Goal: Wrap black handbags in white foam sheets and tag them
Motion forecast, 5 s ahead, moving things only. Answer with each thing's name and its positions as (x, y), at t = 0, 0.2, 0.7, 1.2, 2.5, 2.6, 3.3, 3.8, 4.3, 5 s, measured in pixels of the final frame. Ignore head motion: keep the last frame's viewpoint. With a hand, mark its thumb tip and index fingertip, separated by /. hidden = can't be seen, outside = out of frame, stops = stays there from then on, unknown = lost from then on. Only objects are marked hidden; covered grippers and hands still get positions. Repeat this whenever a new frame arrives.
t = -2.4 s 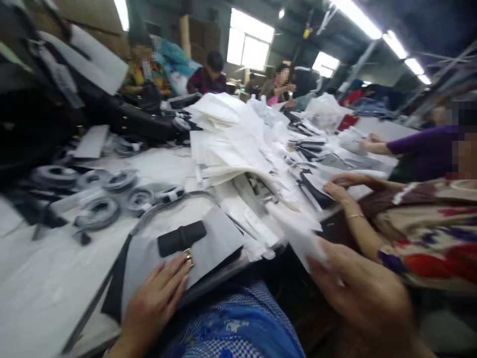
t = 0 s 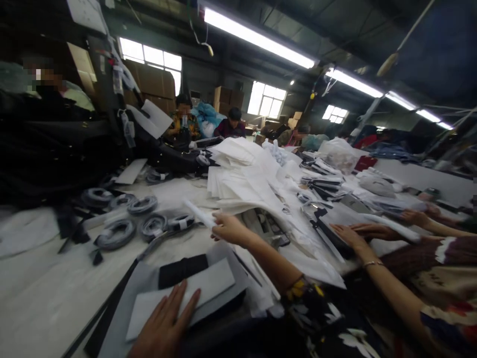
black handbag with thin foam cover: (179, 288) (179, 288) (180, 293) (181, 294) (146, 289) (144, 285) (128, 286) (123, 289) (140, 292) (144, 299)
folded white foam sheet: hidden (160, 293) (186, 296) (183, 296) (146, 291) (143, 287) (135, 274) (125, 278) (142, 286) (153, 313)
long clear plastic strip: hidden hidden hidden hidden (235, 282) (235, 282) (232, 277) (204, 306) (186, 331) (178, 243)
right hand: (213, 230)/(210, 217) (250, 266)/(235, 254) (259, 307)/(238, 301) (230, 311)/(215, 301) (192, 318)/(197, 307) (188, 315)/(194, 305) (240, 251)/(236, 249) (208, 294)/(212, 272) (180, 303)/(175, 291) (178, 249)/(189, 247)

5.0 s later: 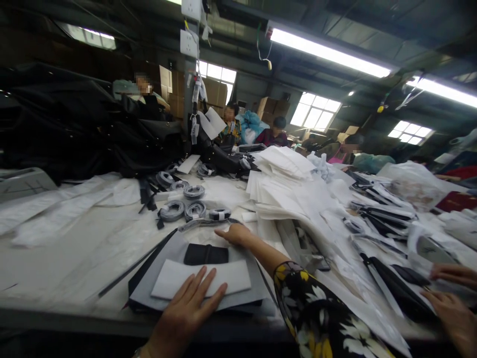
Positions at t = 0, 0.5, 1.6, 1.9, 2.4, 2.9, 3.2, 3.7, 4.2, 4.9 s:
folded white foam sheet: (201, 279) (202, 273) stops
long clear plastic strip: (222, 230) (232, 225) (236, 285) (237, 283) (232, 238) (234, 232) (232, 264) (233, 269) (240, 270) (230, 262)
left hand: (203, 298)/(227, 286) (203, 293)/(226, 280) (206, 287)/(225, 273) (208, 287)/(225, 273) (204, 286)/(226, 271) (205, 285)/(226, 270) (207, 287)/(226, 271) (206, 288)/(224, 271) (209, 293)/(236, 279) (203, 294)/(234, 278)
right hand: (218, 236)/(227, 238) (230, 230)/(229, 227) (236, 278)/(231, 263) (230, 275)/(231, 274) (241, 238)/(238, 242) (241, 233)/(235, 233) (241, 273)/(233, 262) (241, 293)/(231, 278) (246, 303)/(236, 294) (222, 249)/(223, 248)

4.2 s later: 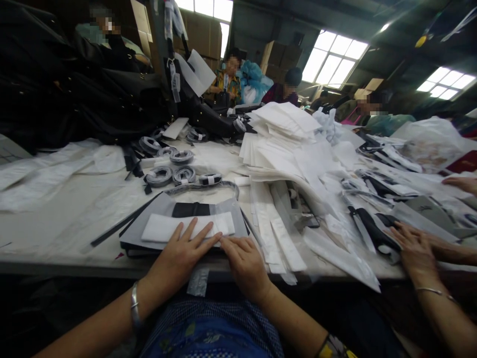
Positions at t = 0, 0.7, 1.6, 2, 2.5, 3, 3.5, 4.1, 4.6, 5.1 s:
long clear plastic strip: (218, 228) (217, 224) (221, 222) (221, 225) (220, 263) (217, 236) (223, 224) (225, 227) (221, 229) (220, 229)
left hand: (195, 249)/(221, 236) (189, 249)/(220, 236) (189, 250)/(220, 236) (192, 250)/(219, 236) (189, 253)/(220, 239) (197, 252)/(215, 246) (196, 253)/(219, 245) stops
right hand: (227, 256)/(218, 249) (209, 211)/(212, 211) (216, 211)/(218, 213) (202, 291)/(192, 283) (227, 307)/(213, 305) (223, 233)/(213, 234) (219, 229)/(223, 229) (247, 214)/(247, 210) (293, 197)/(298, 203) unknown

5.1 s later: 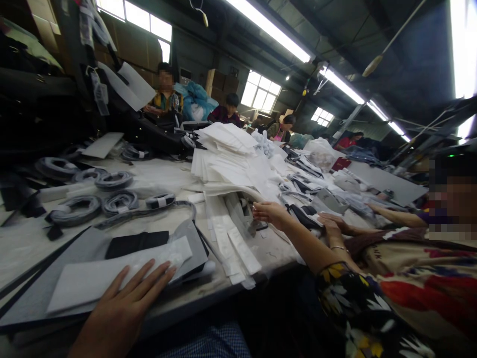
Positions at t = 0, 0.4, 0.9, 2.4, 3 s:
piece of clear tape: hidden (258, 228) (245, 260) (187, 264) (216, 279)
left hand: (138, 301)/(175, 271) (137, 297)/(176, 271) (134, 298)/(175, 270) (154, 291)/(173, 268) (135, 296)/(174, 269)

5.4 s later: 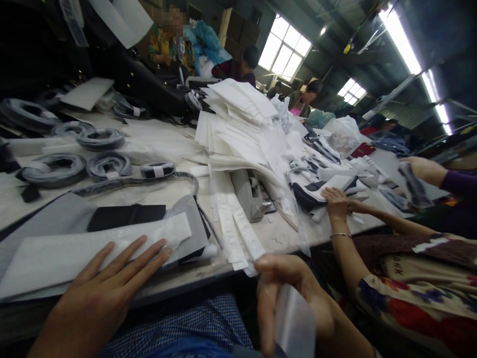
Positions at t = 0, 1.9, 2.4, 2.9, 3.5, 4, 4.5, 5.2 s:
left hand: (125, 281)/(169, 254) (129, 274)/(169, 252) (132, 274)/(171, 252) (131, 276)/(170, 252) (125, 275)/(169, 253) (123, 277)/(170, 256) (125, 276)/(169, 255) (128, 277)/(170, 256)

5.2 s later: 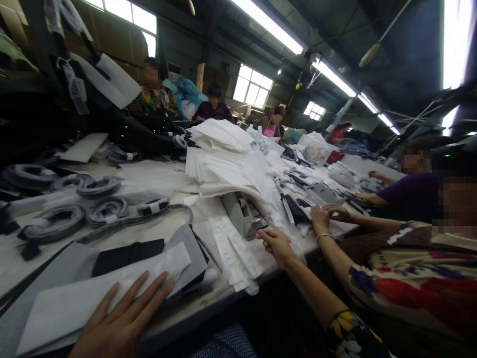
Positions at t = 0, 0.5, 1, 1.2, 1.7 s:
piece of clear tape: (255, 232) (196, 279) (162, 264) (164, 268) (167, 265)
left hand: (131, 318)/(172, 287) (134, 312)/(171, 282) (138, 313)/(171, 284) (140, 312)/(171, 285) (143, 309)/(171, 284)
right hand: (258, 230)/(258, 234) (206, 268)/(207, 270) (167, 271)/(173, 257) (165, 273)/(174, 248) (165, 231)/(165, 227)

